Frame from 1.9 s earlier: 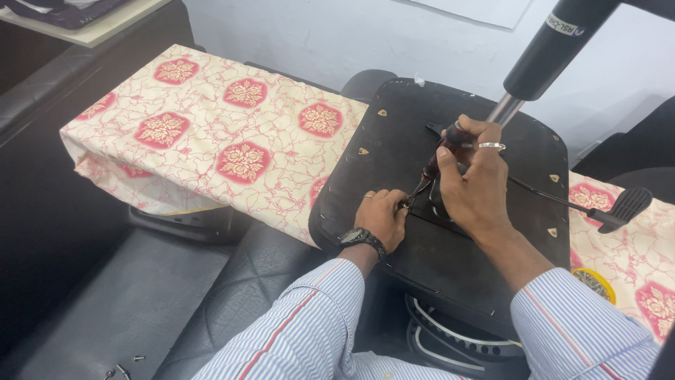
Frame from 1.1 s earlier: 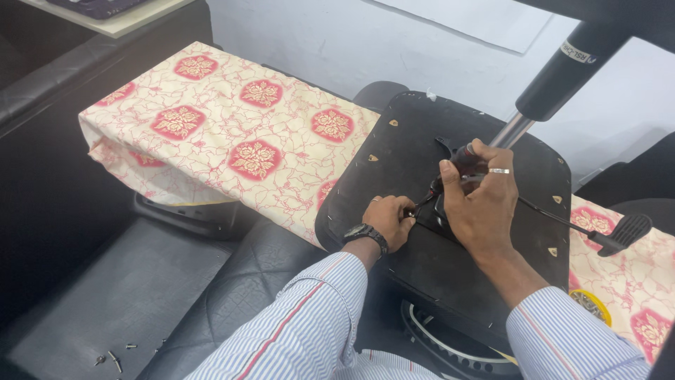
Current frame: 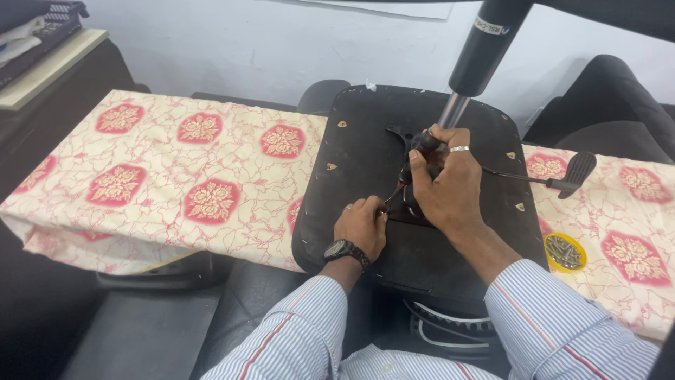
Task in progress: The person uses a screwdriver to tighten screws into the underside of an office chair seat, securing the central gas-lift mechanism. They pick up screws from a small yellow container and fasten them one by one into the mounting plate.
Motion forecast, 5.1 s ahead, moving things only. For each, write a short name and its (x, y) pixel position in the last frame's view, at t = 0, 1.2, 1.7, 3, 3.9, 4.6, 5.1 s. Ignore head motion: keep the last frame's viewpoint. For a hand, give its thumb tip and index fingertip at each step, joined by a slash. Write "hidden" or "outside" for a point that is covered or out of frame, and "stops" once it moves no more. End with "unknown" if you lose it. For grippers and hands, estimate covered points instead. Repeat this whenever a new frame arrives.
red and black screwdriver: (411, 164) (423, 163) (414, 164) (423, 162) (418, 169) (422, 175) (421, 174)
right hand: (412, 149)/(434, 130) (417, 162)/(446, 128) (401, 163)/(432, 126) (421, 152)/(445, 122) (419, 162)/(442, 130) (423, 167)/(443, 143) (419, 164)/(440, 138)

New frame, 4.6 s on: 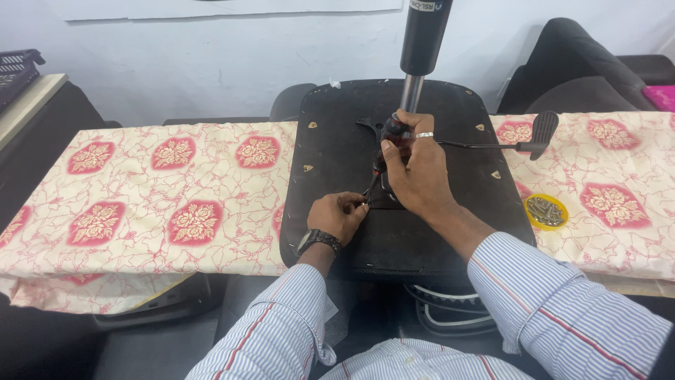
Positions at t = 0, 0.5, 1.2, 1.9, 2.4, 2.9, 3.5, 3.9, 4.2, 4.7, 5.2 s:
red and black screwdriver: (385, 151) (383, 150) (378, 151) (378, 147) (375, 145) (375, 144) (364, 146) (369, 144) (378, 149) (379, 148) (373, 146)
right hand: (384, 143)/(399, 117) (380, 141)/(394, 113) (372, 143)/(389, 117) (365, 149)/(388, 116) (363, 143)/(374, 117) (364, 141)/(380, 121) (350, 146)/(364, 126) (358, 142)/(371, 119) (365, 141)/(386, 124) (368, 141)/(388, 123) (363, 143)/(378, 121)

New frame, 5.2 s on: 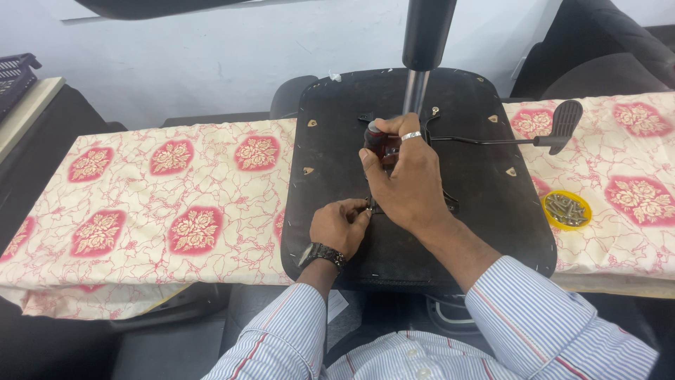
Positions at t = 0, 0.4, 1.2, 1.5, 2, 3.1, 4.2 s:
red and black screwdriver: (377, 152) (379, 155) (376, 158) (376, 155) (378, 158) (366, 163) (366, 156)
right hand: (365, 149)/(381, 124) (358, 151)/(381, 132) (360, 158)/(377, 141) (361, 156)/(376, 134) (362, 158)/(380, 138) (349, 167)/(367, 145) (349, 154)/(366, 131)

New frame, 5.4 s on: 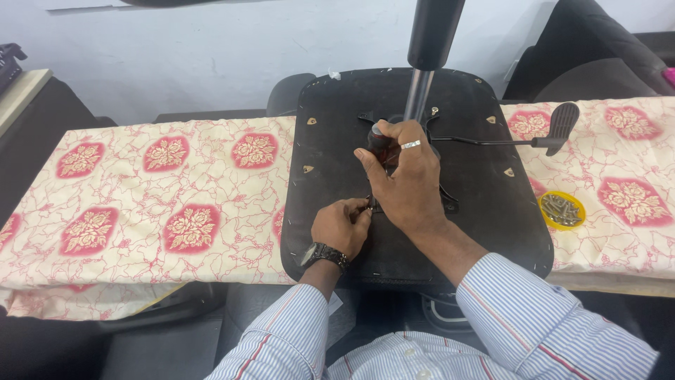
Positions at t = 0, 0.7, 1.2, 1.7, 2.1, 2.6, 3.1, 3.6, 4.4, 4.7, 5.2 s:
red and black screwdriver: (380, 153) (384, 154) (387, 151) (382, 152) (384, 149) (395, 154) (354, 167) (378, 158) (383, 159) (374, 158) (370, 160)
right hand: (359, 152)/(381, 131) (365, 151)/(389, 132) (374, 152)/(392, 128) (367, 153)/(386, 130) (368, 151)/(390, 131) (382, 156)/(405, 133) (354, 179)/(348, 145) (366, 160)/(378, 130) (371, 162)/(385, 138) (362, 161)/(376, 138) (357, 159)/(370, 139)

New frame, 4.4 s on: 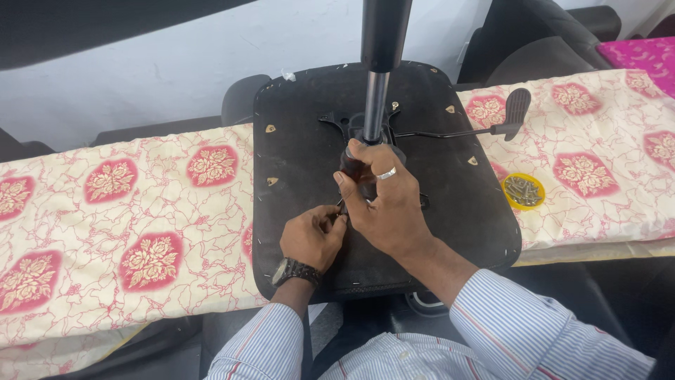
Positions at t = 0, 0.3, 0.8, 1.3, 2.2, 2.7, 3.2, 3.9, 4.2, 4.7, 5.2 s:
red and black screwdriver: (351, 172) (342, 172) (337, 174) (327, 174) (424, 149) (450, 183) (421, 209) (414, 225) stops
silver screw: hidden hidden hidden hidden hidden hidden hidden hidden hidden (519, 188) (489, 179)
left hand: (342, 220)/(335, 211) (342, 219)/(336, 210) (342, 218)/(336, 221) (344, 213)/(336, 216) (340, 217)/(340, 211) (339, 218)/(339, 213) (360, 212)/(354, 214) (401, 244)/(392, 244) stops
right hand: (339, 176)/(351, 150) (330, 176)/(341, 151) (324, 174)/(335, 153) (317, 182)/(325, 152) (458, 117)/(482, 112) (494, 159)/(496, 160) (454, 177)/(460, 181) (541, 202)/(545, 194) (533, 202)/(541, 202) (529, 181)/(524, 187) (495, 183)/(488, 186)

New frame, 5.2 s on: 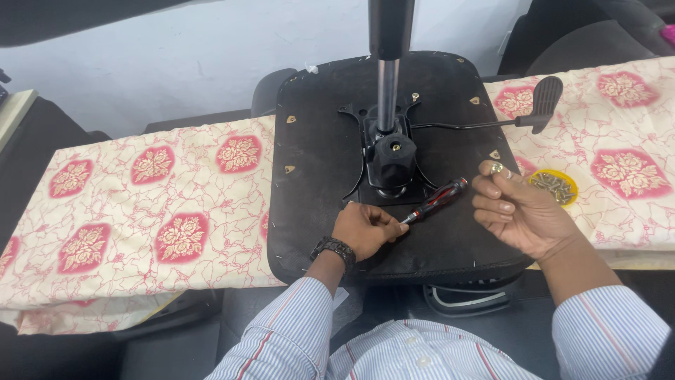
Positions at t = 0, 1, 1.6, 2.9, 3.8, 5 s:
red and black screwdriver: (421, 211) (418, 229) (415, 229) stops
silver screw: (496, 168) (468, 171) (445, 181) (447, 182) (435, 195) (435, 191)
left hand: (404, 229)/(396, 231) (402, 244)/(395, 241) (399, 246)/(391, 247) stops
right hand: (501, 173)/(495, 175) (471, 171)/(472, 169) (439, 183)/(449, 174) (443, 185)/(446, 179) (438, 200)/(439, 190) (434, 197)/(440, 191)

